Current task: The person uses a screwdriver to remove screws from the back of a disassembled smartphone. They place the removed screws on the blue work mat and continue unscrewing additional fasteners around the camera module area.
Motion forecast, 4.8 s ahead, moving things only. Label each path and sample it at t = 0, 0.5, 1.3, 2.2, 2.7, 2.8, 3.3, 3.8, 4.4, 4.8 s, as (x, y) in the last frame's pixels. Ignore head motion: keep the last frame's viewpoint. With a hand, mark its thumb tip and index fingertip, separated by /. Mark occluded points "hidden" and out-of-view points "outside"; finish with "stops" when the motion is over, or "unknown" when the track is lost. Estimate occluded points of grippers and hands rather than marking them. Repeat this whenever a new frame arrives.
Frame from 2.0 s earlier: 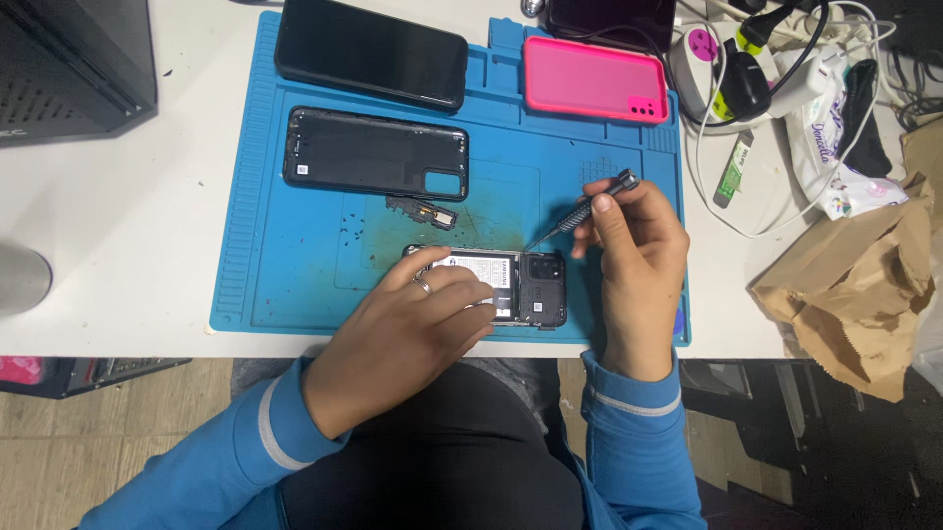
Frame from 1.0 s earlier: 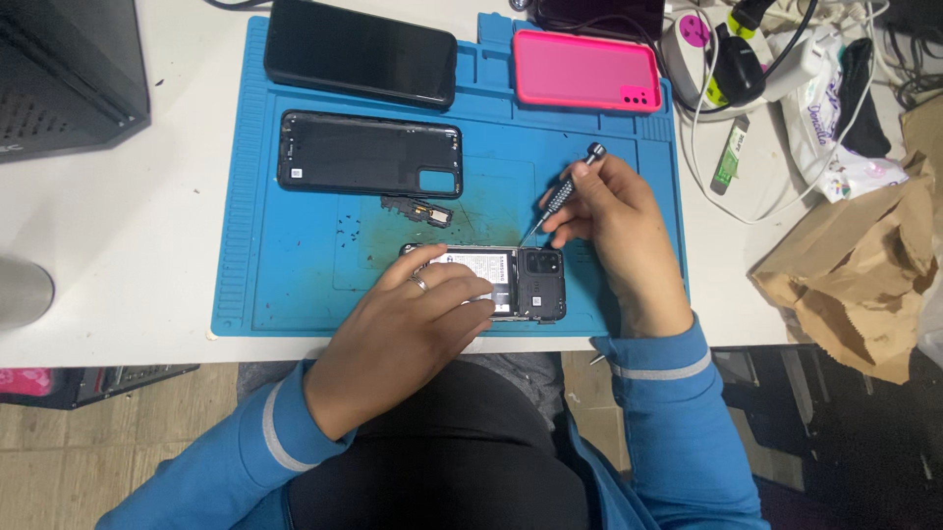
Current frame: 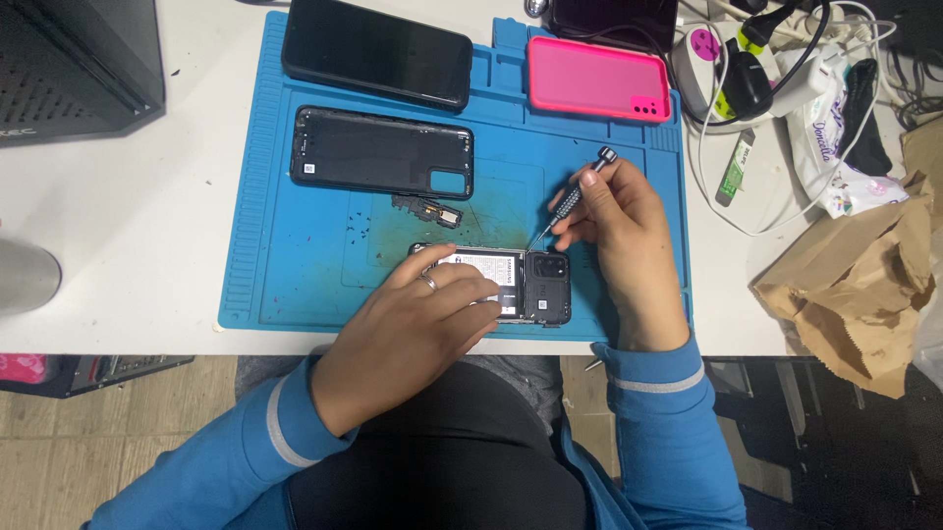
precision screwdriver: (570, 199) (568, 197) (555, 197) (557, 195) (557, 201) (558, 199) (570, 207) (572, 214) (575, 215) (570, 225)
right hand: (585, 173)/(586, 192) (584, 171)/(583, 191) (563, 167)/(568, 187) (563, 169)/(573, 187) (562, 170)/(563, 189) (565, 169)/(570, 191) (581, 190)/(588, 203) (585, 201)/(590, 210) (586, 205)/(589, 207) (585, 223)/(566, 213)

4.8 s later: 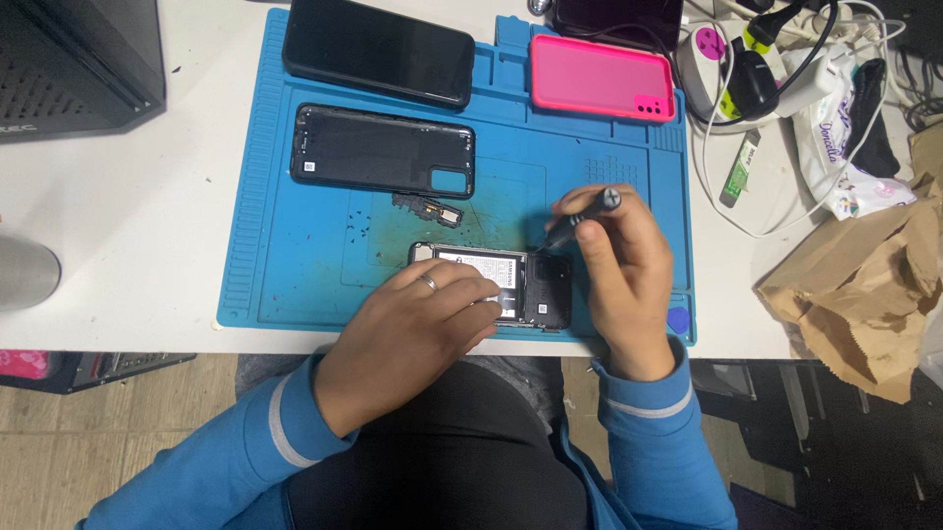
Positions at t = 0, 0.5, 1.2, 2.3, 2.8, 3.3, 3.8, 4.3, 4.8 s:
precision screwdriver: (572, 225) (573, 223) (580, 229) (594, 224) (587, 224) stops
right hand: (587, 224)/(567, 213) (585, 214)/(575, 179) (587, 213)/(606, 224) (572, 220)/(574, 219) (580, 220)/(590, 196) stops

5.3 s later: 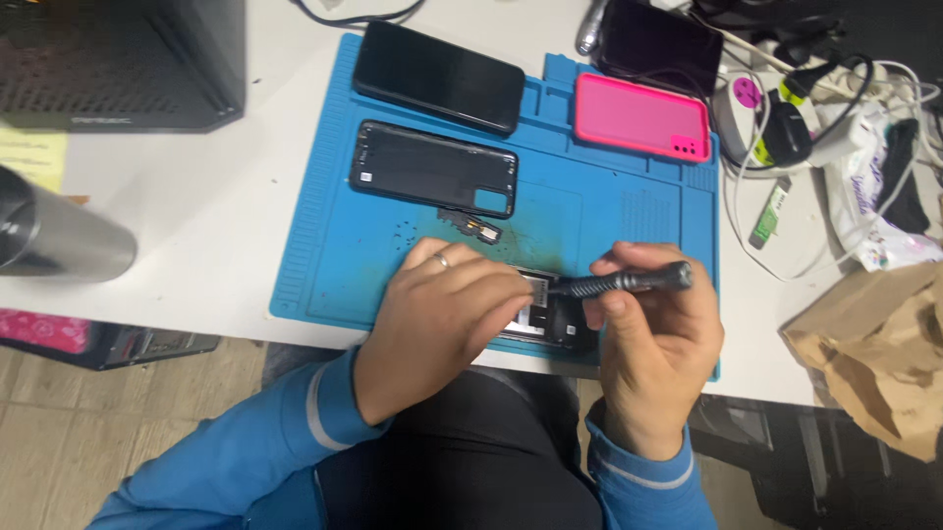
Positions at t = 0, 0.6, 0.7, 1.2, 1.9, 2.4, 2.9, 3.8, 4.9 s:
precision screwdriver: (601, 283) (662, 281) (664, 285) (643, 315) (618, 342) (607, 337) (601, 332) (602, 330) (608, 325)
left hand: (530, 299)/(527, 296) (382, 212)/(383, 205) (381, 216)/(385, 215) (512, 362)/(538, 339) stops
right hand: (614, 290)/(625, 256) (698, 279)/(695, 259) (704, 282)/(698, 267) (687, 315)/(670, 310) (647, 338)/(635, 333) (620, 344)/(598, 321) (609, 332)/(597, 325) (612, 335)/(603, 285) (615, 331)/(610, 284)

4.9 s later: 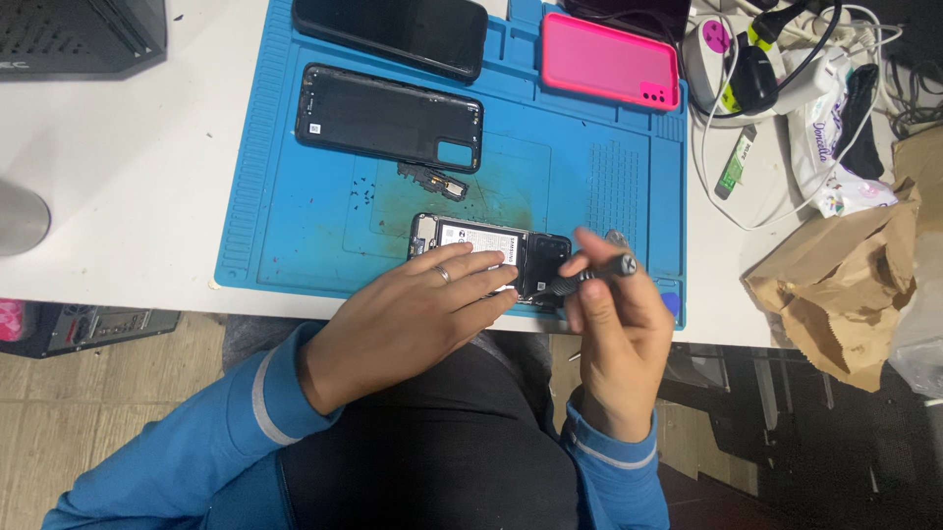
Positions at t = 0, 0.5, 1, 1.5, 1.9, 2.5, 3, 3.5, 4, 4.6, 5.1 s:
precision screwdriver: (584, 278) (582, 279) (586, 285) (588, 283) (584, 278) (594, 286) (590, 287) (525, 365) (516, 361) (523, 352) (538, 365)
left hand: (482, 322)/(514, 296) (482, 320)/(514, 294) (484, 323)/(514, 296) (483, 322)/(515, 296) (485, 322)/(516, 295) (485, 319)/(515, 295) (484, 319)/(517, 295) (484, 317)/(515, 293) (483, 315)/(515, 294) (488, 314)/(514, 295) (498, 314)/(518, 293)
right hand: (590, 283)/(585, 236) (593, 284)/(590, 257) (557, 285)/(601, 272) (590, 280)/(596, 282) (576, 284)/(607, 285) (586, 285)/(578, 269) (583, 287)/(575, 263) (507, 369)/(513, 364) (504, 366)/(499, 370) (510, 358)/(508, 366) (526, 376)/(533, 370)

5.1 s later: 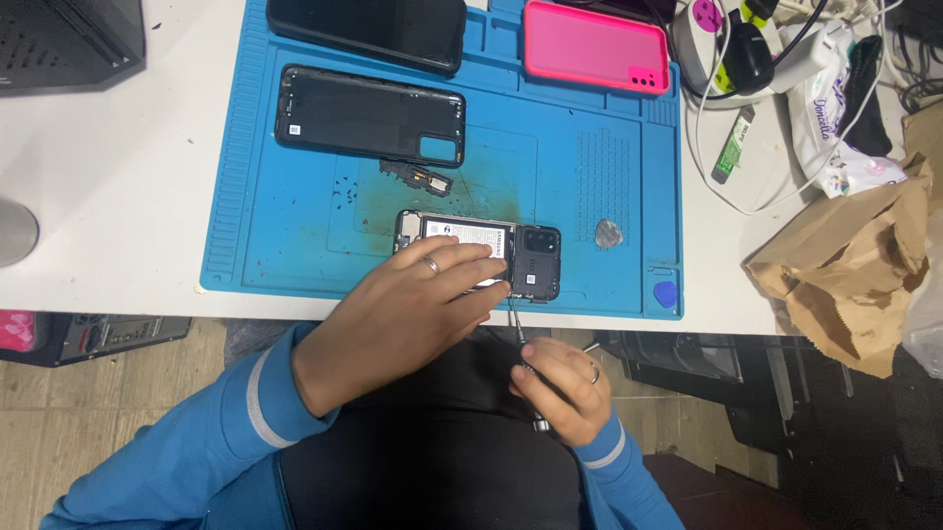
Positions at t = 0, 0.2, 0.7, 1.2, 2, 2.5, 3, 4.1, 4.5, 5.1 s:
precision screwdriver: (528, 362) (532, 364) (527, 363) (539, 360) (557, 352) (605, 335) (597, 311) (583, 282) (568, 288) (581, 288)
left hand: (483, 311)/(502, 290) (480, 311)/(501, 290) (478, 312)/(500, 291) (490, 304)/(499, 293) (335, 187)/(334, 181) (375, 223)/(382, 213) (488, 322)/(521, 298) stops
right hand: (516, 374)/(521, 367) (522, 377)/(526, 365) (515, 376)/(520, 367) (528, 368)/(533, 361) (547, 374)/(554, 352) (598, 348)/(621, 329) (608, 316)/(605, 301) (587, 278)/(609, 259) (584, 287)/(556, 263) (575, 290)/(608, 271)

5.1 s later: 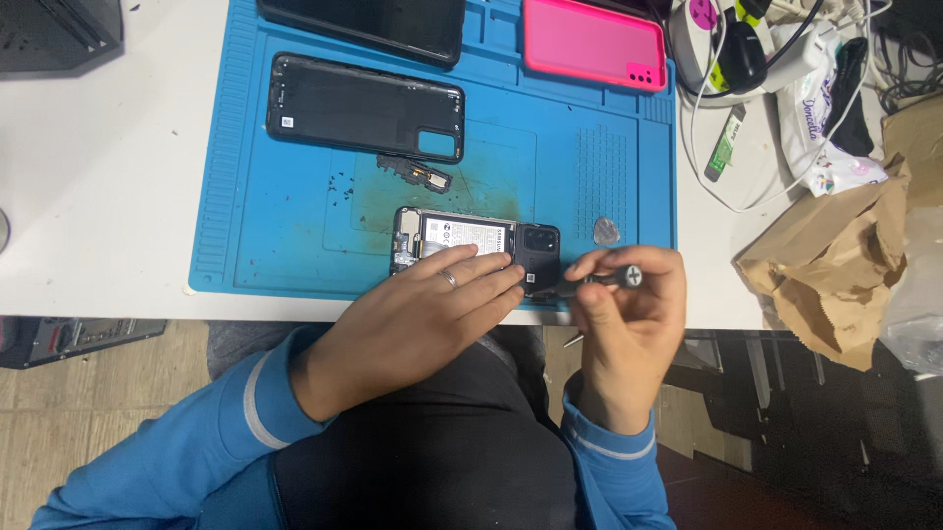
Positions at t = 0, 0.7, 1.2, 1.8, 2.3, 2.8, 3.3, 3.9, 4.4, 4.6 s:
precision screwdriver: (588, 284) (590, 290) (592, 286) (593, 296) (595, 304) (591, 299) (582, 301) (593, 303) stops
right hand: (583, 286)/(614, 267) (592, 284)/(605, 284) (609, 282)/(588, 273) (607, 308)/(614, 264) (598, 296)/(615, 295) (600, 295)/(600, 295) (595, 305)/(579, 275) (587, 302)/(611, 298) (604, 299)/(602, 292) (599, 305)/(584, 292)

